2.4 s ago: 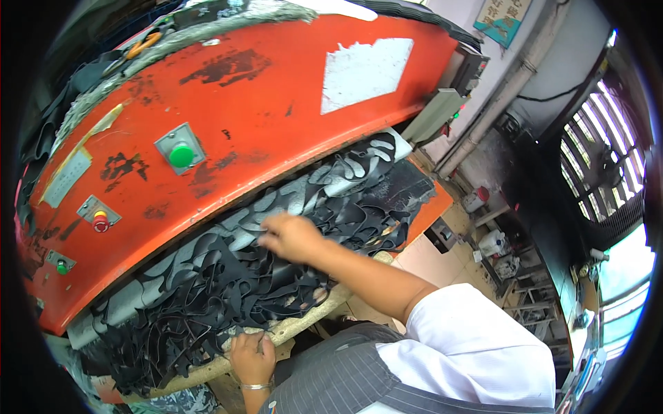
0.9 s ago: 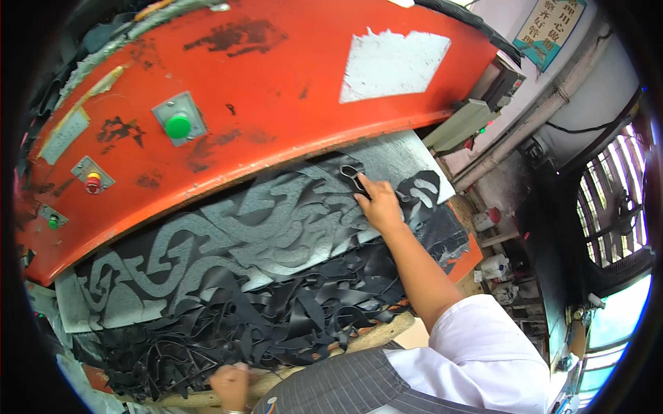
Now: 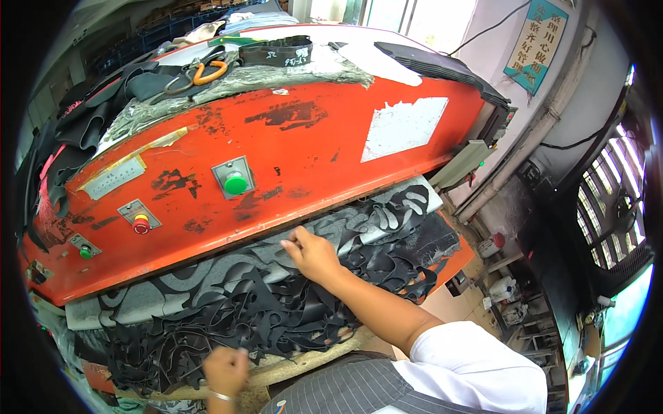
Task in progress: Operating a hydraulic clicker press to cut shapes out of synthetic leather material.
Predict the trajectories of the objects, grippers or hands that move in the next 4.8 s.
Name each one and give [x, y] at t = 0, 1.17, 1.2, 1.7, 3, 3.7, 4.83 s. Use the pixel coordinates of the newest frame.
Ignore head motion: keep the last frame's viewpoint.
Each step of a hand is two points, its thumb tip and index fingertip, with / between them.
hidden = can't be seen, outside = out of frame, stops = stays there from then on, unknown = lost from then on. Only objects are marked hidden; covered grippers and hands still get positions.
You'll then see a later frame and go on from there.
small metal cutting die: hidden [348, 179] [348, 179] [354, 180] hidden [368, 184] [389, 163]
sliding press table with white cutting board: [269, 295] [288, 265] [287, 265] [268, 278] [240, 325] [231, 316] [243, 311]
left hand: [236, 349]/[235, 356] [275, 361]/[273, 365] [275, 362]/[272, 366] [149, 258]/[139, 254] [307, 374]/[303, 373] [318, 370]/[313, 378] [327, 364]/[322, 375]
right hand: [284, 242]/[294, 239] [348, 189]/[349, 172] [350, 190]/[350, 172] [307, 192]/[317, 166] [328, 234]/[335, 232] [368, 188]/[377, 176] [385, 143]/[378, 144]

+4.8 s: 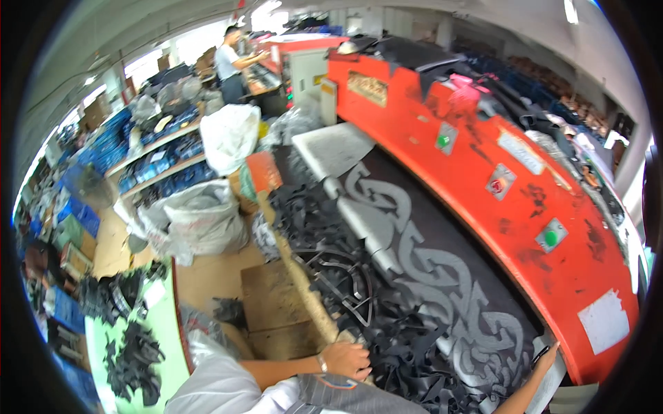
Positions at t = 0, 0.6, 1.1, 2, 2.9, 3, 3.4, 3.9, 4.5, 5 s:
small metal cutting die: [541, 355] [340, 345] [286, 294] [555, 138] [564, 152] [564, 152] hidden hidden hidden hidden
large arch-shaped metal cutting die: [340, 282] [340, 282] [340, 282] [340, 282] [340, 282] [340, 282] [340, 282] [340, 282] [321, 254] [368, 169]
black synthetic leather sheet: [440, 254] [440, 254] [440, 254] [440, 254] [421, 231] [422, 231] [424, 238] stops
sliding press table with white cutting board: [383, 285] [377, 261] stops
left hand: [370, 369]/[356, 366] [332, 366]/[320, 355] [214, 297]/[218, 294] [237, 193]/[241, 198] [352, 176]/[349, 167] [348, 176]/[343, 168] [323, 188]/[322, 175] [326, 167]/[332, 151] [346, 204]/[346, 202] [324, 171]/[333, 165]
right hand: [559, 340]/[555, 336] [326, 331]/[337, 341] [272, 288]/[279, 283] [553, 140]/[554, 132] [469, 286]/[476, 289] [469, 295]/[477, 294] [462, 319]/[475, 324] [459, 340]/[472, 339] [324, 237]/[325, 236] [379, 168]/[390, 163]

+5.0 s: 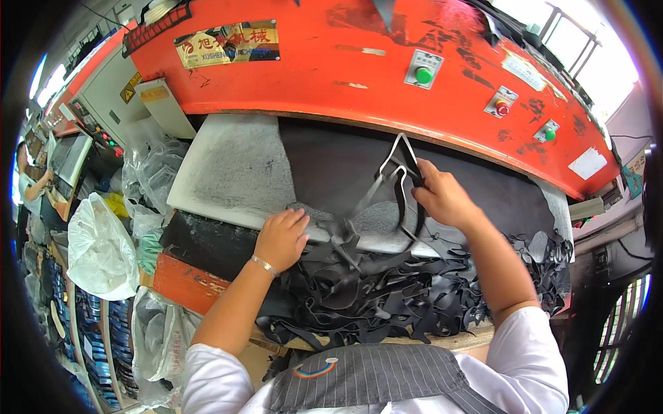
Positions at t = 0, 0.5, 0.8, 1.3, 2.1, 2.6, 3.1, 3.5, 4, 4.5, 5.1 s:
large arch-shaped metal cutting die: [387, 199] [342, 178] [341, 174] [342, 177] [328, 200] [328, 200] [328, 200] [341, 184] [385, 154] [386, 163] [380, 162]
left hand: [305, 237]/[305, 217] [297, 190]/[294, 175] [295, 177]/[293, 165] [292, 178]/[291, 166] [459, 165]/[450, 165] [312, 325]/[296, 326] [312, 331]/[294, 330] [339, 240]/[337, 214] [328, 179]/[322, 163] [327, 171]/[324, 159] [322, 167]/[318, 162]
right hand: [416, 194]/[413, 172] [373, 189]/[399, 177] [361, 212]/[377, 186] [360, 212]/[375, 194] [589, 167]/[591, 178] [614, 232]/[618, 215] [331, 208]/[316, 200] [311, 190]/[310, 188] [418, 151]/[420, 148] [413, 192]/[428, 170] [405, 194]/[424, 169]

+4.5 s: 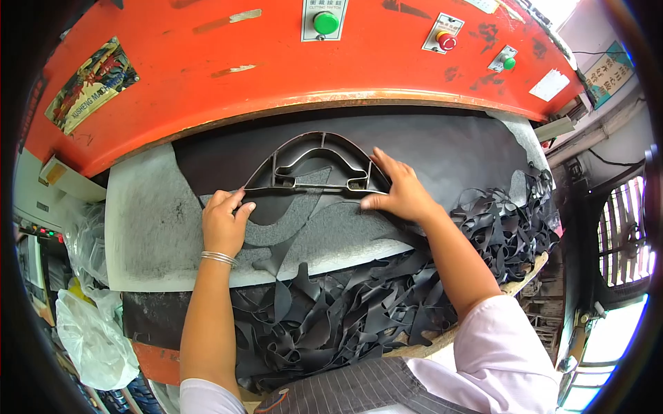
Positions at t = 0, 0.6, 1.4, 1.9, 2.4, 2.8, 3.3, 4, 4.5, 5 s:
large arch-shaped metal cutting die: [319, 168] [311, 169] [307, 185] [349, 215] [349, 215] [349, 215] [349, 215] [308, 184] [393, 259] [465, 166]
sliding press table with white cutting board: [331, 264] [331, 264] [331, 264] [331, 264] [331, 264] [378, 251] [355, 240] [375, 241] stops
left hand: [250, 206]/[242, 191] [242, 204]/[235, 199] [238, 211]/[230, 205] [425, 164]/[405, 181] [442, 238]/[409, 255] [376, 364]/[363, 365] [373, 367]/[362, 371] [184, 294]/[185, 270] [377, 348]/[332, 289] [433, 251]/[414, 229]
right hand: [366, 194]/[376, 157] [356, 198]/[370, 158] [362, 211]/[380, 160] [568, 112]/[574, 114] [573, 140]/[576, 141] [408, 374]/[408, 350] [406, 368]/[408, 350] [308, 220]/[301, 212] [397, 351]/[402, 316] [478, 213]/[474, 181]

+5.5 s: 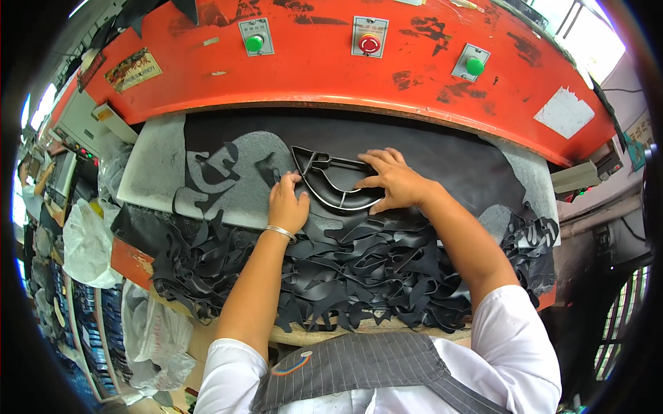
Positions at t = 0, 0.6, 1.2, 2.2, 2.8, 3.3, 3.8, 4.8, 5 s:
large arch-shaped metal cutting die: [337, 180] [348, 181] [340, 191] hidden [342, 189] [379, 144] [382, 164] [391, 165] [384, 166]
left hand: [304, 192]/[297, 177] [301, 194]/[300, 182] [271, 165]/[271, 159] [308, 334]/[299, 328] [319, 230]/[317, 213] [313, 195]/[310, 179] [323, 186]/[324, 172] [323, 180]/[323, 172] [319, 179]/[316, 167]
right hand: [377, 213]/[360, 186] [381, 211]/[389, 195] [485, 157]/[503, 146] [346, 340]/[347, 323] [314, 198]/[310, 193] [420, 118]/[423, 112] [417, 164]/[423, 156] [430, 206]/[433, 168] [433, 197]/[447, 160]

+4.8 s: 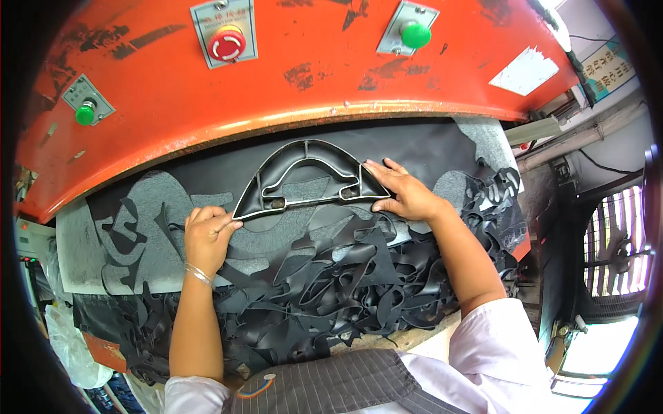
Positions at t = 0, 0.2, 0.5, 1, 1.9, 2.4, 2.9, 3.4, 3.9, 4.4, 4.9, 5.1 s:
large arch-shaped metal cutting die: [309, 181] [299, 191] [321, 225] [309, 215] [291, 199] [302, 253] [325, 411] outside [327, 363] [366, 276] [304, 326] [277, 344]
bunch of curved black leather cutouts: hidden hidden hidden hidden hidden hidden [291, 388] outside outside outside hidden hidden
left hand: [235, 225]/[231, 216] [229, 229]/[222, 215] [105, 249]/[114, 244] [282, 378]/[274, 376] [289, 369]/[282, 354] [188, 336]/[199, 313] [280, 397]/[304, 389] outside outside outside outside outside/[269, 410]
right hand: [372, 213]/[363, 165] [373, 205]/[380, 153] [452, 136]/[470, 126] [333, 370]/[335, 343] [326, 208]/[354, 160] [344, 228]/[343, 211] [331, 395]/[327, 409] outside [339, 368]/[322, 380] [367, 270]/[336, 267] [280, 382]/[284, 366] [290, 373]/[282, 346]

